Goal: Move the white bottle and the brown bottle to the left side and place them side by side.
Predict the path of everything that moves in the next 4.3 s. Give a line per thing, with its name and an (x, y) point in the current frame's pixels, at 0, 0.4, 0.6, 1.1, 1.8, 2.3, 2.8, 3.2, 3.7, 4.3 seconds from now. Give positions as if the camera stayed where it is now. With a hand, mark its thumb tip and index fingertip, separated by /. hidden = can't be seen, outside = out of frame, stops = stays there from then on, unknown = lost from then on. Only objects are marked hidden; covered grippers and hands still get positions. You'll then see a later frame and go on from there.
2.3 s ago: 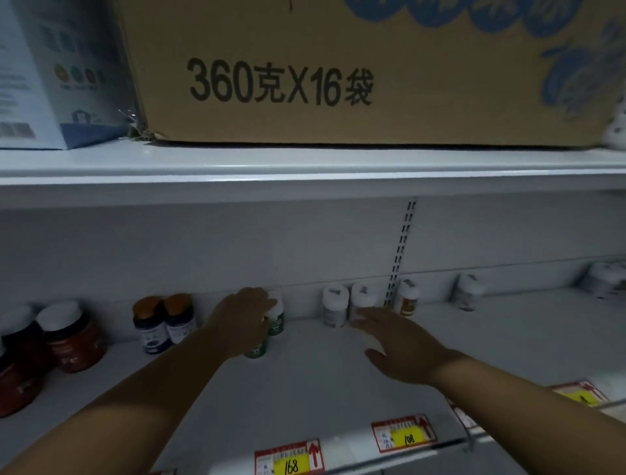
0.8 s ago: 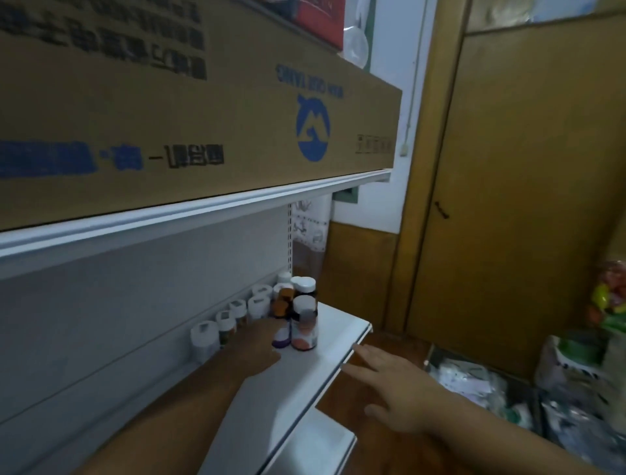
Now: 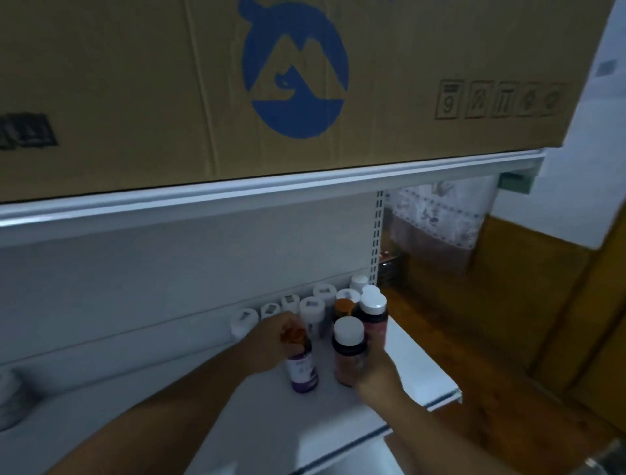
purple bottle with orange cap: (300, 362) (210, 371) (166, 378) outside hidden hidden hidden outside outside outside
pink-label bottle with white cap: (349, 352) (291, 377) (235, 376) (49, 465) hidden hidden hidden hidden hidden hidden
left hand: (300, 351)/(300, 339) (215, 341)/(224, 328) (169, 343)/(175, 331) outside unknown
right hand: (335, 362)/(350, 336) (277, 372)/(285, 350) (224, 359)/(222, 349) (17, 439)/(26, 436) unknown

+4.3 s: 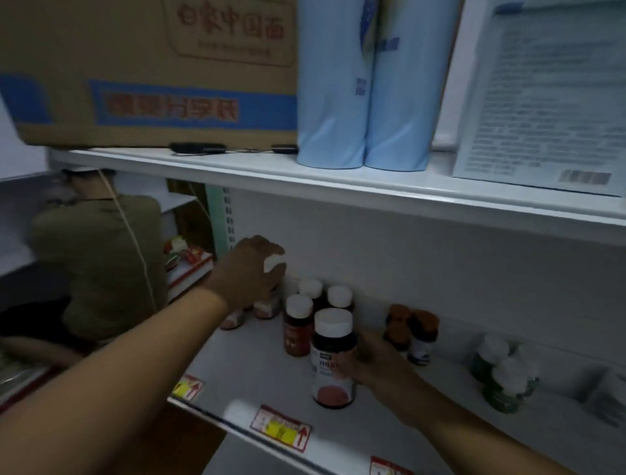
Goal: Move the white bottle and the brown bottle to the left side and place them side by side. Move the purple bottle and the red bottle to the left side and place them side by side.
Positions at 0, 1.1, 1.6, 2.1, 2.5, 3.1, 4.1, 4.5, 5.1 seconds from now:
pink-label bottle with white cap: (334, 358) (248, 310) (250, 316) stops
left hand: (287, 262)/(281, 253) (167, 328)/(166, 306) (266, 296)/(258, 265) (595, 406)/(557, 340) outside unknown
right hand: (330, 350)/(326, 323) (233, 307)/(264, 310) (264, 323)/(271, 284) outside unknown

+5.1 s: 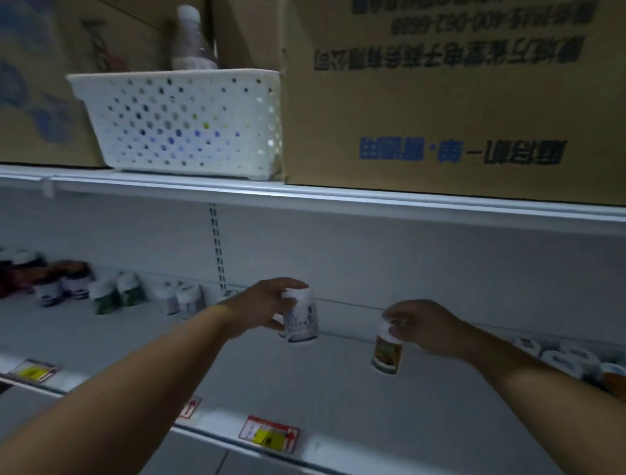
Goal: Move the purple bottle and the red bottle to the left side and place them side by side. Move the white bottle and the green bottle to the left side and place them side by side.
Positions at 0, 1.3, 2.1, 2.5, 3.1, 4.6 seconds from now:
white bottle with pale label: (299, 314) (137, 308) (139, 298) (147, 312) stops
small white bottle with orange-brown label: (388, 347) (243, 308) stops
left hand: (295, 301)/(307, 291) (130, 293)/(143, 282) (129, 290)/(145, 278) (137, 313)/(148, 300) (152, 289)/(184, 267) (595, 403)/(622, 377)
right hand: (389, 332)/(386, 320) (237, 300)/(239, 290) (135, 289)/(153, 283) (146, 312)/(153, 308) (155, 332)/(176, 294) outside

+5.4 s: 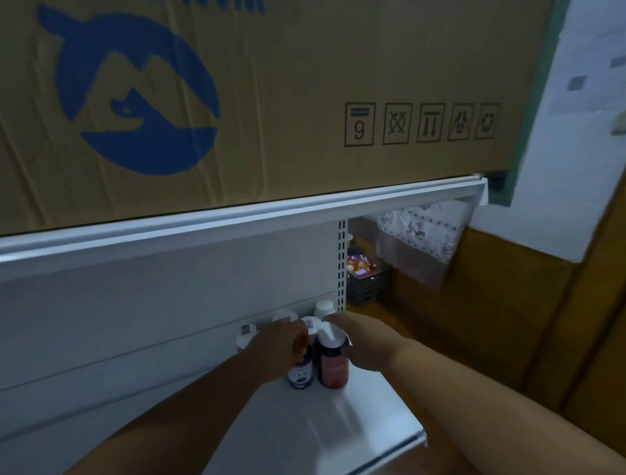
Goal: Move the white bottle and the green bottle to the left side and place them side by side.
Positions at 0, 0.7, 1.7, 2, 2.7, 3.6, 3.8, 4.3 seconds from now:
purple bottle with orange cap: (300, 362) (236, 378) hidden hidden hidden outside outside outside
red Fe bottle with white cap: (333, 357) (340, 371) outside hidden hidden hidden hidden hidden
left hand: (302, 349)/(302, 343) (231, 348)/(225, 337) unknown
right hand: (343, 344)/(323, 311) (326, 359)/(324, 338) outside unknown

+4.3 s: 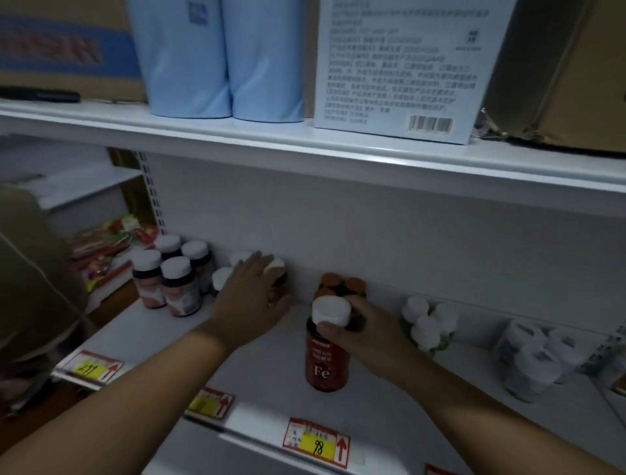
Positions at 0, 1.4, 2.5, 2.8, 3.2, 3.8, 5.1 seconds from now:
red Fe bottle with white cap: (328, 345) (256, 307) stops
left hand: (289, 296)/(279, 274) (589, 403)/(561, 352) outside outside outside outside outside
right hand: (318, 322)/(323, 304) outside/(622, 413) unknown

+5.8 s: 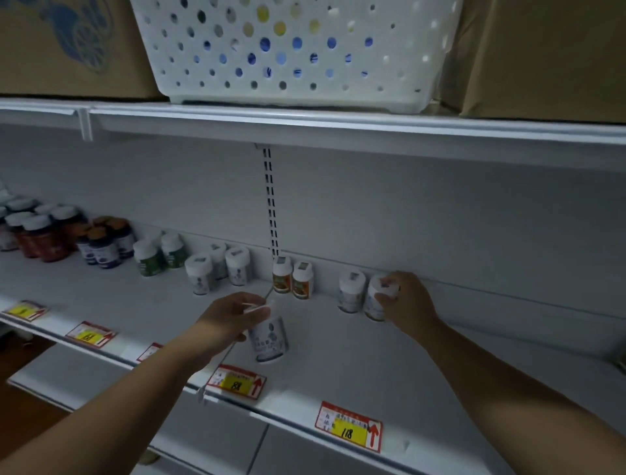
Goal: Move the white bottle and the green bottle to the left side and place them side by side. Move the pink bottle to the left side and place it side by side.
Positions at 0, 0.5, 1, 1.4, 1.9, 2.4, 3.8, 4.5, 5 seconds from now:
white bottle with pale label: (265, 332) (248, 292) (206, 273) (205, 276) (202, 282) hidden hidden hidden hidden
left hand: (268, 306)/(268, 302) (257, 278)/(256, 270) (225, 272)/(227, 258) (222, 263)/(236, 240) (348, 317)/(355, 285) outside outside outside outside
right hand: (379, 296)/(383, 286) (374, 277)/(379, 277) (298, 277)/(298, 277) (273, 300)/(293, 274) (401, 394)/(431, 340) outside outside outside outside

